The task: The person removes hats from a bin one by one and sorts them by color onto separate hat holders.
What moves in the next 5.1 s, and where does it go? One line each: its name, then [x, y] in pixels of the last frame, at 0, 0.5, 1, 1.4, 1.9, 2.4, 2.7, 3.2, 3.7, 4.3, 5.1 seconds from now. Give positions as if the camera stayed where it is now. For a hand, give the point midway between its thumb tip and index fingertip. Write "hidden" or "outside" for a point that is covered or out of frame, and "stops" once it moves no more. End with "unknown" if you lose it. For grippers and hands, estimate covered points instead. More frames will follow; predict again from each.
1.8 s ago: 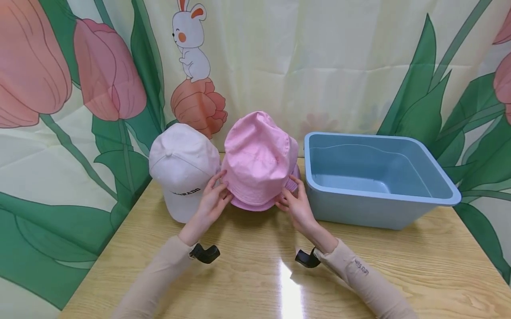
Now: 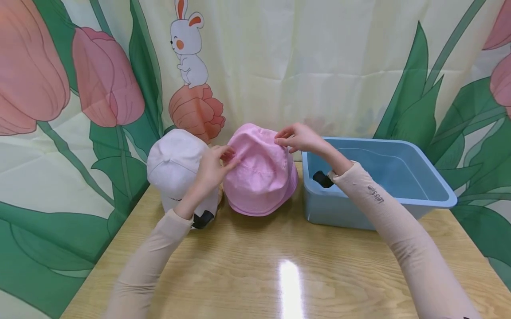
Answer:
left hand: [240, 158] [239, 159] [238, 156] [238, 158] [239, 157] [239, 157] [238, 157] [232, 160] [232, 142] [235, 148] [237, 144]
right hand: [278, 141] [277, 146] [272, 142] [272, 143] [269, 142] [270, 141] [270, 138] [279, 128] [290, 145] [292, 161] [288, 140]

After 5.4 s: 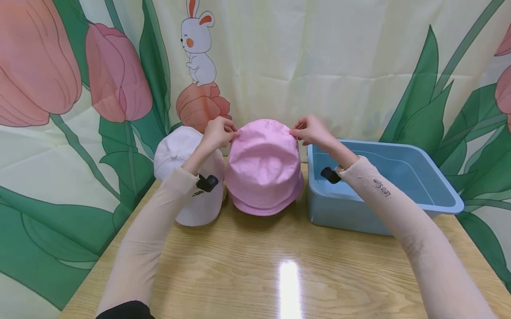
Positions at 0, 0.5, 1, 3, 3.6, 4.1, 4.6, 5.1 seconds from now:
left hand: [240, 134] [239, 136] [238, 182] [236, 185] [240, 188] [242, 188] [239, 188] [251, 175]
right hand: [294, 134] [293, 134] [297, 174] [297, 186] [288, 192] [291, 158] [275, 123] [275, 129]

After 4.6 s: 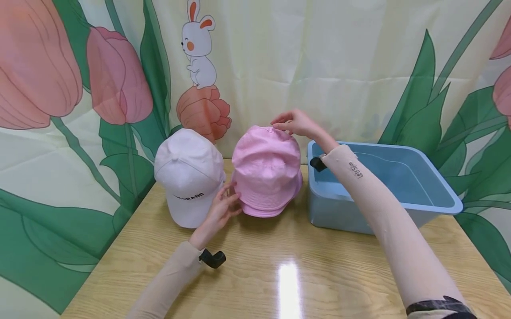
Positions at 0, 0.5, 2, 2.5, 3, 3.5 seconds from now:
left hand: [240, 190] [252, 176] [250, 161] [241, 138] [240, 136] unknown
right hand: [276, 125] [276, 131] [280, 119] [293, 137] [295, 136] unknown

